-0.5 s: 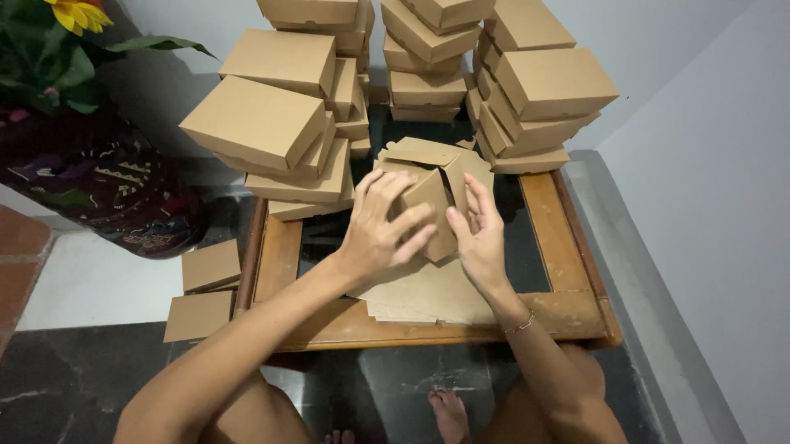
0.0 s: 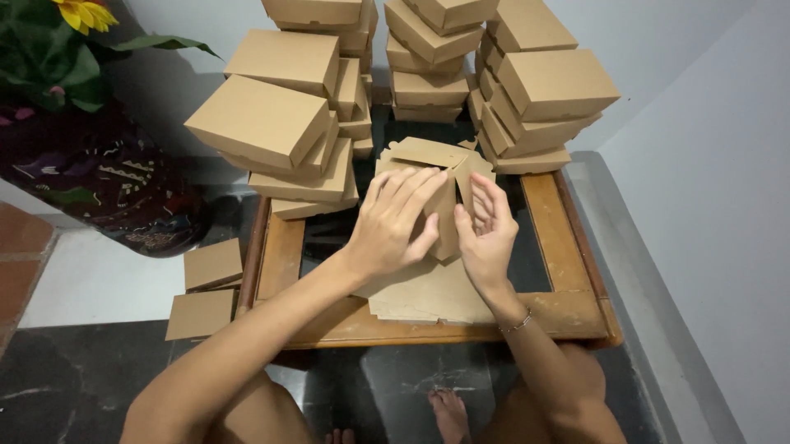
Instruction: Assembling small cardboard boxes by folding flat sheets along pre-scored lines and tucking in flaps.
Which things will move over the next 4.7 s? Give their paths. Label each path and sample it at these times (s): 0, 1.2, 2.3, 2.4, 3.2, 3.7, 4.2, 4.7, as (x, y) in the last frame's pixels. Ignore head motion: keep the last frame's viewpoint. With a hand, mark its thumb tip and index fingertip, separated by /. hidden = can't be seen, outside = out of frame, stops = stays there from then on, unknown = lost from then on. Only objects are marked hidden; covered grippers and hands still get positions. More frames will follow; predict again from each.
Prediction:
small brown cardboard box: (432, 210) (447, 215) (448, 203) (449, 201) (441, 204) (435, 196) (436, 189) (426, 186)
left hand: (436, 211)/(450, 169) (457, 185)/(470, 186) (426, 238)/(436, 174) (429, 239)/(430, 174) (425, 221)/(405, 171) (428, 217)/(403, 166) (422, 198)/(405, 170) (398, 177)/(386, 174)
right hand: (458, 205)/(473, 174) (469, 199)/(484, 177) (450, 240)/(471, 168) (450, 235)/(485, 158) (452, 223)/(491, 156) (451, 220)/(474, 172) (449, 221)/(462, 185) (507, 175)/(465, 174)

